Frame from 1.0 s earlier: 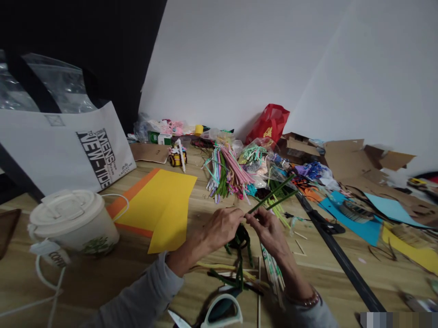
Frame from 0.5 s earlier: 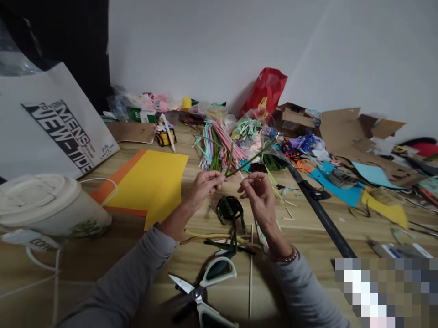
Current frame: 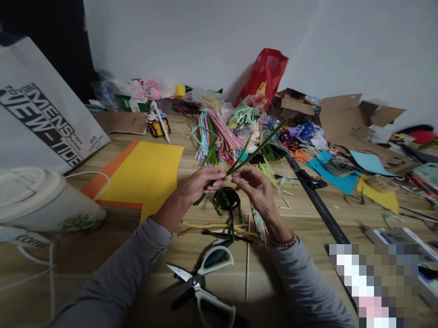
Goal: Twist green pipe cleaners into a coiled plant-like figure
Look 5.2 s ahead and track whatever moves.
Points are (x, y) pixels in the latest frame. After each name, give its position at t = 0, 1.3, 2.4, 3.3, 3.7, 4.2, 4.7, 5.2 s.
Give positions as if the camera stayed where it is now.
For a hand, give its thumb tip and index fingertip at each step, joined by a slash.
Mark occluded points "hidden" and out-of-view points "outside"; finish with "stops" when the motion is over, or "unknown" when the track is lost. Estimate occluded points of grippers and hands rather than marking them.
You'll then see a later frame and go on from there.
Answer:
twisted dark green pipe cleaners: (229, 172) (225, 169) (233, 180) (222, 166) (229, 177) (231, 182) (233, 178) (234, 178)
left hand: (228, 176)/(226, 182) (224, 172)/(224, 176) (231, 182)/(230, 189) (222, 170)/(221, 175) (227, 181)/(223, 187) (229, 185)/(229, 192) (229, 183)/(231, 188) (227, 185)/(233, 184)
right hand: (235, 181)/(235, 176) (239, 175)/(240, 169) (233, 185)/(234, 182) (252, 171)/(262, 161) (235, 182)/(232, 176) (233, 186)/(232, 184) (232, 180)/(233, 180) (231, 180)/(232, 182)

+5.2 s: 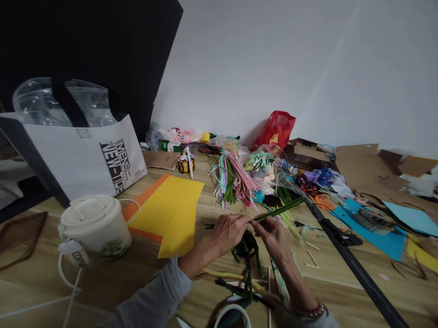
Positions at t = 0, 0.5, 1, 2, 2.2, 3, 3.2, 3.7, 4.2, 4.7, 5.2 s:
twisted dark green pipe cleaners: (253, 220) (249, 216) (249, 216) (249, 225) (248, 225) (250, 219) (250, 225) (251, 230) (254, 223) (246, 216) (249, 222)
left hand: (247, 226)/(252, 226) (247, 220)/(248, 228) (249, 219)/(248, 227) (249, 226)/(244, 234) (245, 227)/(245, 234) (250, 221)/(247, 227) (251, 226)/(246, 232) (252, 233)/(249, 238) (249, 226)/(250, 230) (247, 218)/(244, 225) (249, 222)/(248, 230)
right hand: (251, 222)/(252, 223) (255, 219)/(256, 212) (253, 220)/(252, 222) (253, 228)/(246, 227) (251, 228)/(247, 230) (257, 224)/(254, 224) (253, 231)/(251, 221) (253, 234)/(253, 235) (253, 223)/(256, 230) (253, 222)/(254, 222) (252, 225)/(249, 219)

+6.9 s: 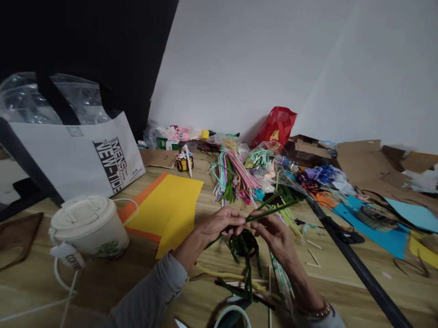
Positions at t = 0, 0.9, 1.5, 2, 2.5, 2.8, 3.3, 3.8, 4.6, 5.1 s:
left hand: (247, 222)/(245, 229) (248, 226)/(249, 233) (245, 216)/(244, 222) (247, 220)/(244, 226) (249, 225)/(250, 233) (249, 228)/(252, 236) (247, 224)/(252, 233) (250, 238)/(246, 239) (249, 218)/(245, 224) (251, 222)/(248, 229)
right hand: (253, 225)/(251, 217) (253, 225)/(253, 230) (259, 218)/(261, 213) (255, 222)/(253, 217) (254, 227)/(249, 225) (254, 228)/(249, 227) (260, 224)/(258, 221) (263, 220)/(263, 216) (277, 214)/(278, 213) (251, 222)/(250, 220)

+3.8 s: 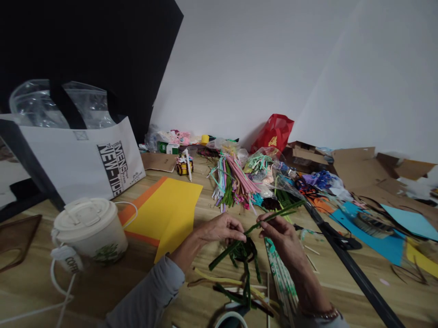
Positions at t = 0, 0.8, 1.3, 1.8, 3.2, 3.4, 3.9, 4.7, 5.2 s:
twisted dark green pipe cleaners: (248, 231) (246, 220) (248, 224) (245, 229) (239, 215) (243, 218) (247, 230) (246, 239) (248, 236)
left hand: (248, 241)/(245, 243) (248, 222)/(244, 228) (250, 226)/(247, 233) (247, 229)/(245, 238) (240, 216)/(238, 225) (243, 219)/(244, 228) (246, 234)/(246, 242) (247, 241)/(246, 250) (248, 239)/(246, 247)
right hand: (262, 224)/(261, 220) (275, 218)/(277, 218) (250, 226)/(249, 225) (251, 233)/(243, 231) (265, 219)/(266, 216) (260, 221)/(258, 215) (252, 234)/(245, 231) (250, 242)/(243, 237) (250, 239)/(247, 241)

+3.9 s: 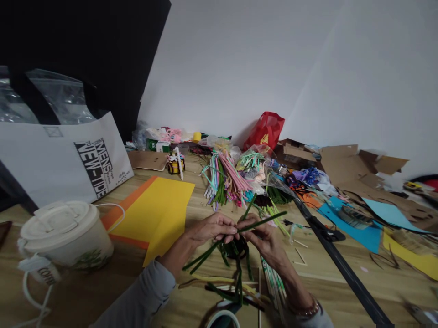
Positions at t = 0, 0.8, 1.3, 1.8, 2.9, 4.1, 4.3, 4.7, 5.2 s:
twisted dark green pipe cleaners: (238, 229) (238, 238) (239, 235) (240, 227) (237, 222) (240, 229) (241, 226) (243, 223) (235, 222)
left hand: (238, 233)/(238, 241) (238, 240)/(238, 249) (240, 238)/(238, 246) (238, 229)/(236, 238) (239, 223)/(238, 229) (241, 232)/(239, 239) (240, 229)/(239, 235) (235, 232)/(241, 231) (233, 226)/(233, 234)
right hand: (243, 233)/(237, 230) (241, 242)/(235, 237) (241, 238)/(238, 240) (242, 229)/(241, 232) (247, 224)/(247, 216) (244, 233)/(242, 235) (243, 229)/(242, 231) (241, 225)/(244, 232) (260, 216)/(260, 215)

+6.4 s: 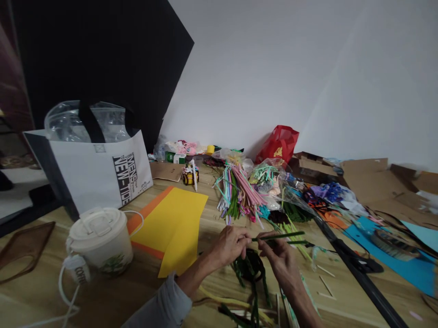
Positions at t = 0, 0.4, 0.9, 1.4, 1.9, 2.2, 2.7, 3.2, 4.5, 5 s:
twisted dark green pipe cleaners: (254, 240) (255, 239) (252, 241) (255, 238) (248, 227) (254, 240) (255, 244) (255, 252) (260, 239) (250, 229)
left hand: (250, 241)/(253, 250) (253, 244)/(256, 248) (250, 246)/(246, 259) (253, 244)/(255, 245) (248, 231)/(246, 234) (254, 244)/(252, 248) (257, 247)/(253, 252) (257, 253)/(254, 259) (255, 243)/(259, 252) (251, 231)/(250, 238)
right hand: (260, 241)/(258, 240) (259, 242)/(257, 242) (268, 236)/(269, 237) (257, 242)/(256, 241) (276, 235)/(277, 226) (262, 248)/(256, 239) (261, 250)/(255, 244) (262, 256)/(255, 253) (262, 240)/(264, 249) (283, 231)/(290, 217)

